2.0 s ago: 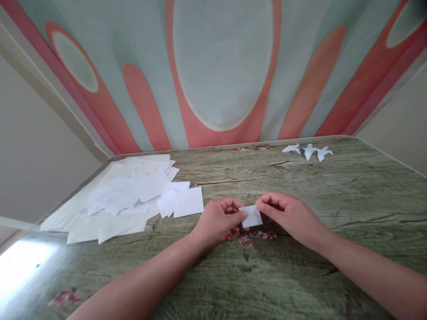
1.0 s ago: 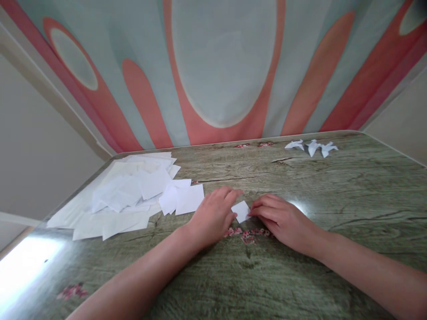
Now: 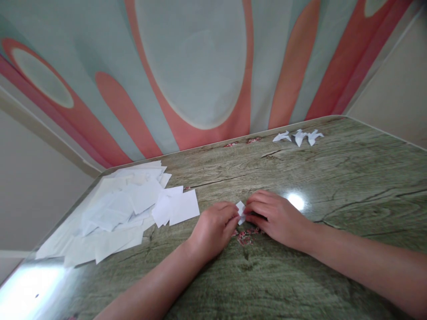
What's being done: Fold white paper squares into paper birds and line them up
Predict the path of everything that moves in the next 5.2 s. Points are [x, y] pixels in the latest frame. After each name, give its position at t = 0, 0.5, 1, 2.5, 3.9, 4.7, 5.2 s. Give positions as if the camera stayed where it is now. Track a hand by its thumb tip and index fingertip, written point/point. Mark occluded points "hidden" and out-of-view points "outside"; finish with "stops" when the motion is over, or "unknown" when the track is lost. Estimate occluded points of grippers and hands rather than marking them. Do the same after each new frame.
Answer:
small folded white paper: [241, 212] [241, 212] [242, 213] [240, 221] [241, 219] stops
left hand: [238, 217]/[241, 222] [239, 218]/[238, 220] [237, 214]/[235, 218] [235, 214]/[242, 214] [226, 253]/[244, 236] [229, 250]/[249, 232] [234, 249]/[249, 234]
right hand: [246, 217]/[246, 217] [249, 214]/[252, 218] [249, 211]/[252, 217] [258, 206]/[251, 206] [248, 216]/[247, 219] [245, 211]/[247, 216] [244, 210]/[248, 215]

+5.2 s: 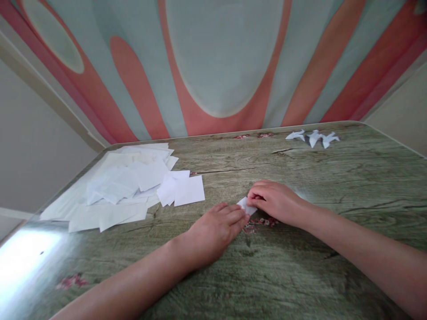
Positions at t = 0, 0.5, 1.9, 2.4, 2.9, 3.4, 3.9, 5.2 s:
small folded white paper: [247, 206] [248, 207] [246, 205] [246, 207] [239, 210] [235, 219] [245, 197] [245, 202]
left hand: [236, 235]/[253, 223] [235, 226]/[255, 214] [233, 232]/[252, 220] [247, 223]/[249, 223] [245, 217]/[244, 203] [236, 210]/[241, 205] [241, 203]/[237, 208] [247, 211]/[242, 214]
right hand: [249, 201]/[253, 206] [249, 200]/[252, 206] [248, 210]/[249, 200] [252, 198]/[251, 197] [256, 193]/[254, 196] [243, 210]/[246, 210] [254, 202]/[256, 211] [256, 209]/[259, 215]

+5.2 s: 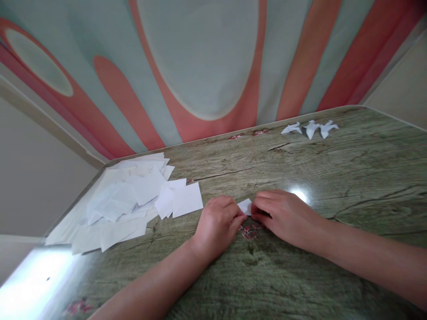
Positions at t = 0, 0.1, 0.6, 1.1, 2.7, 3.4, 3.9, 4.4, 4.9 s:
left hand: [247, 216]/[242, 220] [246, 217]/[241, 219] [241, 211]/[239, 215] [242, 210]/[238, 214] [239, 209]/[241, 209] [244, 214]/[241, 218] stops
right hand: [257, 213]/[260, 219] [257, 213]/[260, 219] [254, 210]/[259, 217] [253, 209]/[259, 216] [258, 215]/[253, 217] [253, 210]/[257, 217] [253, 206]/[256, 214] [256, 204]/[258, 211] [264, 224]/[253, 221]

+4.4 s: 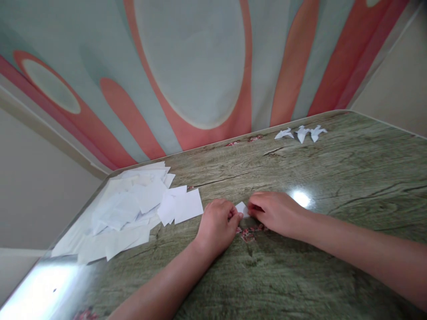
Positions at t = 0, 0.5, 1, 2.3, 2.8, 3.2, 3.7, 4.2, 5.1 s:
left hand: [240, 215]/[235, 220] [240, 215]/[237, 220] [234, 214]/[236, 208] [241, 219]/[244, 216] [240, 220]/[244, 218] [242, 220]/[242, 223] [241, 217]/[244, 215] [238, 213]/[241, 205] [242, 214]/[243, 214]
right hand: [254, 208]/[255, 214] [262, 226]/[251, 224] [263, 202]/[253, 205] [249, 215]/[252, 219] [250, 213]/[251, 218] [248, 209]/[252, 214] [248, 207]/[251, 211] stops

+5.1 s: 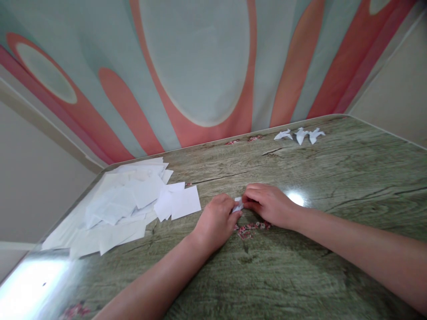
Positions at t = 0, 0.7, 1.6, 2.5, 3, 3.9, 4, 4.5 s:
small folded white paper: [238, 204] [238, 202] [236, 205] [243, 210] [244, 210] [241, 214] [241, 214] [234, 215]
left hand: [240, 211]/[240, 212] [236, 207]/[233, 215] [233, 205]/[239, 203] [238, 212]/[245, 214] [238, 211]/[240, 217] [238, 216]/[241, 216] [239, 217]/[242, 218] [240, 219]/[238, 215]
right hand: [244, 203]/[248, 207] [243, 201]/[246, 204] [242, 199]/[245, 203] [246, 202]/[249, 205] [248, 207]/[250, 210] [249, 214]/[250, 219] [249, 213]/[250, 219] [246, 215]/[247, 216]

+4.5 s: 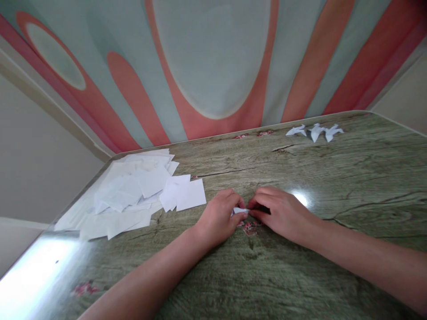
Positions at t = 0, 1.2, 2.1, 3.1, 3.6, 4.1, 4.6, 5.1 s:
small folded white paper: [240, 211] [244, 203] [246, 213] [249, 210] [245, 204] [243, 204] [245, 208] [247, 203]
left hand: [246, 215]/[244, 211] [256, 204]/[255, 211] [253, 202]/[259, 223] [255, 204]/[263, 219] [257, 208]/[255, 215] [250, 206]/[246, 216] [257, 210]/[250, 221] [254, 206]/[247, 212]
right hand: [252, 211]/[253, 213] [249, 199]/[249, 202] [249, 201]/[251, 208] [252, 199]/[254, 206] [251, 198]/[253, 204] [252, 204]/[254, 208] [250, 205]/[254, 212] [248, 198]/[250, 206]

